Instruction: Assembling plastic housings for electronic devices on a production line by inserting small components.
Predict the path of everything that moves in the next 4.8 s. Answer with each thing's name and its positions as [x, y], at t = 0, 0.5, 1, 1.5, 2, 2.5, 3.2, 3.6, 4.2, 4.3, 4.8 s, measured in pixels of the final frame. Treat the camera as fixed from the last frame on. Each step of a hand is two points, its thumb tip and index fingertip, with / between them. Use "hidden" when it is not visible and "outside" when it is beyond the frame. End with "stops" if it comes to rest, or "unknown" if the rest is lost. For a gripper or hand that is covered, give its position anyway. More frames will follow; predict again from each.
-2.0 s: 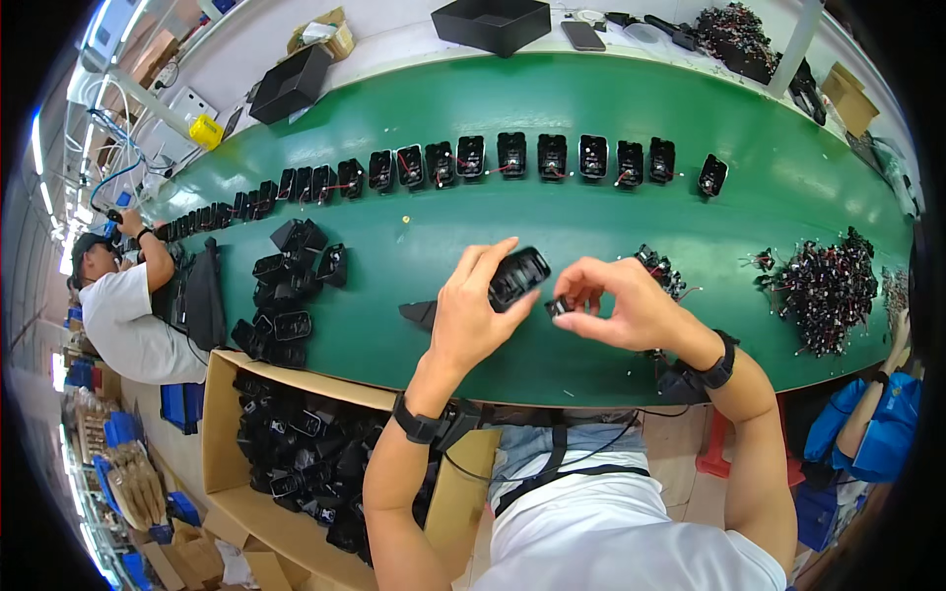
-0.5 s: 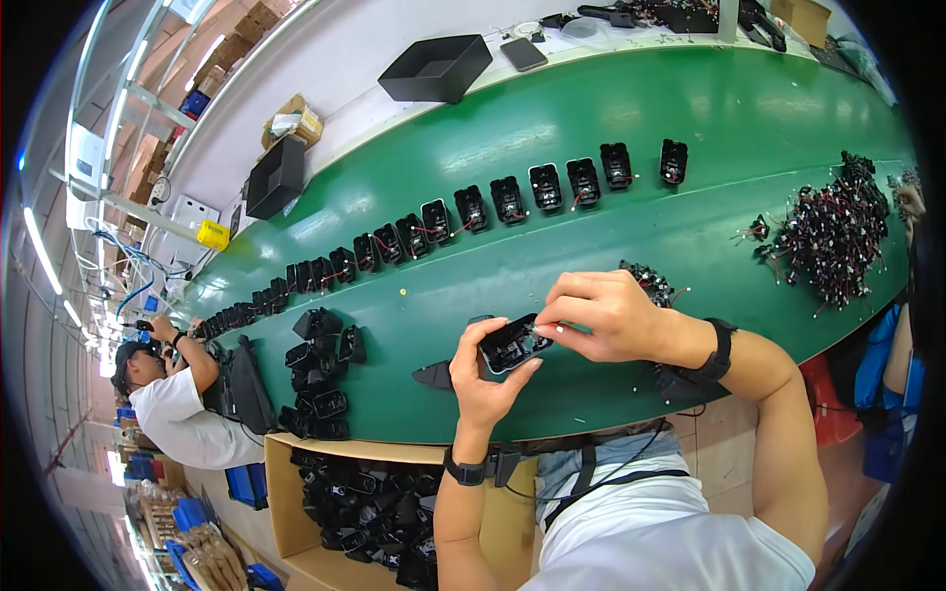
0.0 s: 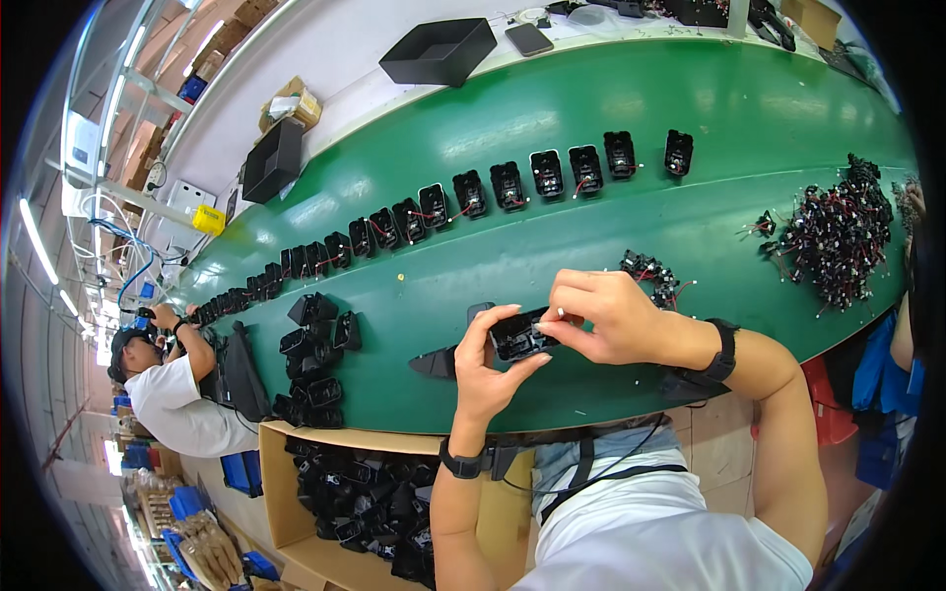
black plastic housing: [523, 335] [521, 343] [503, 353] [482, 366] [715, 133] [697, 153] [686, 156] stops
black plastic housing: hidden hidden hidden hidden hidden [324, 388] [526, 317] stops
small wired circuit component: hidden hidden hidden hidden hidden hidden [571, 296] [554, 290] [545, 305] [543, 303] [545, 324]
left hand: [547, 358]/[513, 311] [536, 367]/[488, 298] [513, 341]/[512, 302] [506, 321]/[502, 296] [337, 410]/[326, 382] [330, 401]/[316, 378] [550, 317]/[531, 293] [554, 313]/[544, 286] [567, 335]/[525, 269] [562, 333]/[520, 270] [526, 342]/[528, 295]
right hand: [549, 328]/[563, 322] [557, 375]/[541, 344] [549, 368]/[547, 362] [551, 355]/[551, 354] [719, 157]/[724, 141] [698, 173]/[700, 153] [580, 300]/[570, 289] [559, 296]/[545, 270] [552, 303]/[553, 291] [550, 302]/[552, 290] [572, 315]/[572, 307]

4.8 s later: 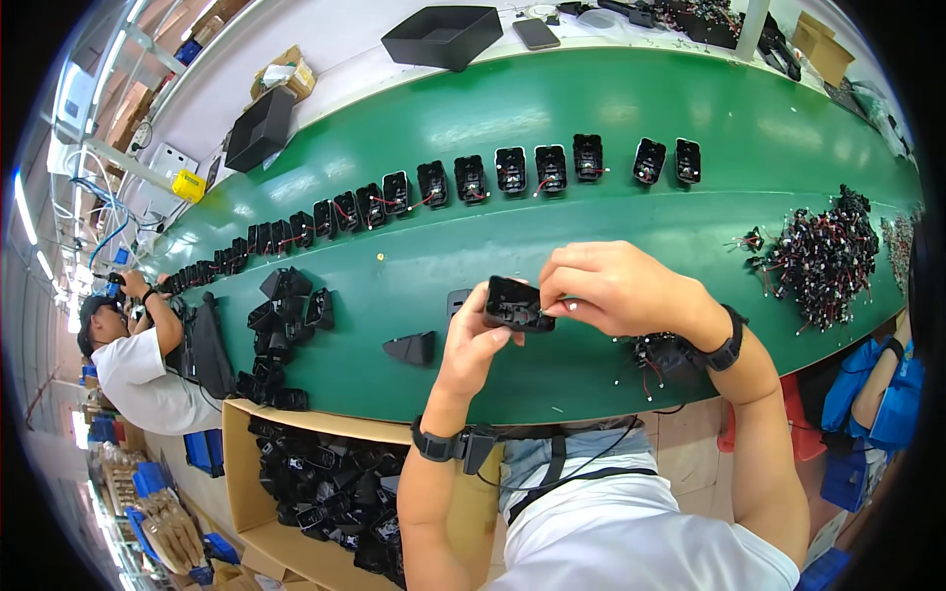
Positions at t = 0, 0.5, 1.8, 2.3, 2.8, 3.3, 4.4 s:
black plastic housing: [517, 304] [511, 332] [716, 146] [706, 157] [699, 165] stops
black plastic housing: [460, 306] [460, 306] hidden hidden hidden [504, 292] [464, 314]
black plastic housing: [647, 161] [647, 161] [647, 161] [647, 161] [626, 161] stops
small wired circuit component: [529, 315] [515, 349] hidden hidden hidden hidden hidden
left hand: [507, 332]/[512, 284] [474, 331]/[516, 308] [503, 313]/[479, 272] [497, 317]/[487, 277] [501, 316]/[496, 282] [513, 299]/[496, 268] [448, 292]/[460, 268]
right hand: [557, 308]/[558, 300] [528, 348]/[528, 334] [705, 174]/[709, 159] [689, 177]/[690, 147] [634, 189]/[636, 166] [636, 247]/[641, 218] [489, 310]/[491, 279]

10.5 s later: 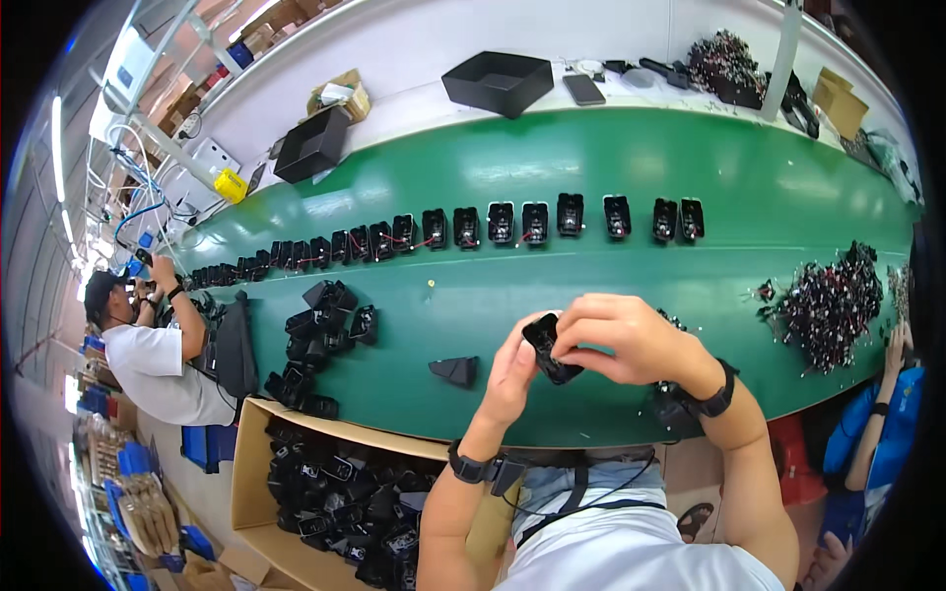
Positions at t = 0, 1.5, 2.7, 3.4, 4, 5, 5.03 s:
black plastic housing: [553, 349] [528, 348] [557, 357] [609, 354] [635, 327] [633, 367] [636, 359]
left hand: [521, 343]/[546, 312] [458, 331]/[493, 313] [495, 324]/[507, 298] [584, 377]/[569, 323] [592, 376]/[581, 311] [614, 386]/[616, 344] [612, 384]/[613, 340]
right hand: [569, 359]/[566, 350] [521, 364]/[530, 353] [519, 383]/[526, 360] [636, 342]/[594, 339] [676, 318]/[640, 315] [652, 376]/[642, 374] [654, 371]/[647, 366]

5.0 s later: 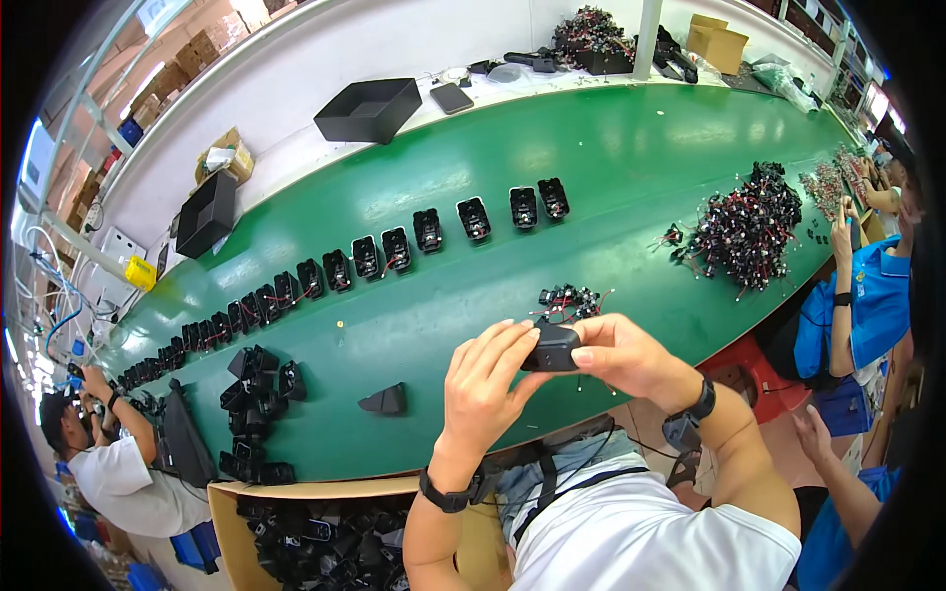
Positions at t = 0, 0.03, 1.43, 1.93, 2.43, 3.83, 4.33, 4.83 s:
black plastic housing: [550, 349] [550, 340] [571, 202] stops
black plastic housing: hidden hidden [495, 351] [504, 359] [514, 365] [505, 371] [511, 368] [529, 365]
small wired circuit component: hidden hidden [533, 316] [523, 341] [517, 356] [509, 380] hidden hidden
left hand: [543, 373]/[528, 333] [540, 371]/[524, 330] [512, 372]/[483, 328] [513, 381]/[492, 328] [521, 389]/[497, 330] [459, 383]/[505, 347] [463, 347]/[514, 362] [486, 337]/[497, 380]
right hand: [575, 351]/[565, 352] [576, 346]/[568, 344] [534, 303]/[517, 305] [536, 342]/[531, 333] [527, 359]/[526, 348] [529, 400]/[515, 370] [526, 407]/[514, 375] [526, 358]/[517, 374]

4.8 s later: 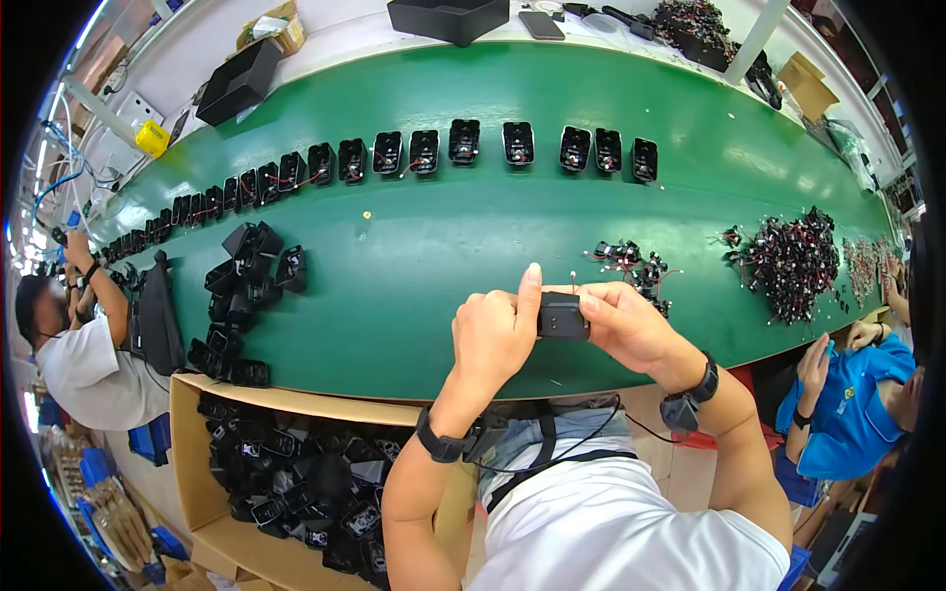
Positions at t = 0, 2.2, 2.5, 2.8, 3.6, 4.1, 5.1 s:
black plastic housing: [562, 315] [688, 166] stops
black plastic housing: hidden [470, 229] [581, 267] [621, 282] [641, 293] stops
small wired circuit component: hidden [670, 294] [698, 276] [690, 277] [678, 290] [668, 308] [639, 304]
left hand: [534, 270]/[525, 321] [466, 256]/[453, 250] [571, 293]/[562, 284] [616, 308]/[609, 298] [636, 314]/[633, 264] [643, 299]/[636, 269] [629, 314]/[627, 262]
right hand: [577, 306]/[559, 321] [664, 305]/[670, 292] [698, 284]/[699, 264] [698, 288]/[697, 273] [682, 298]/[675, 291] [672, 312]/[670, 304] [662, 338]/[671, 314]

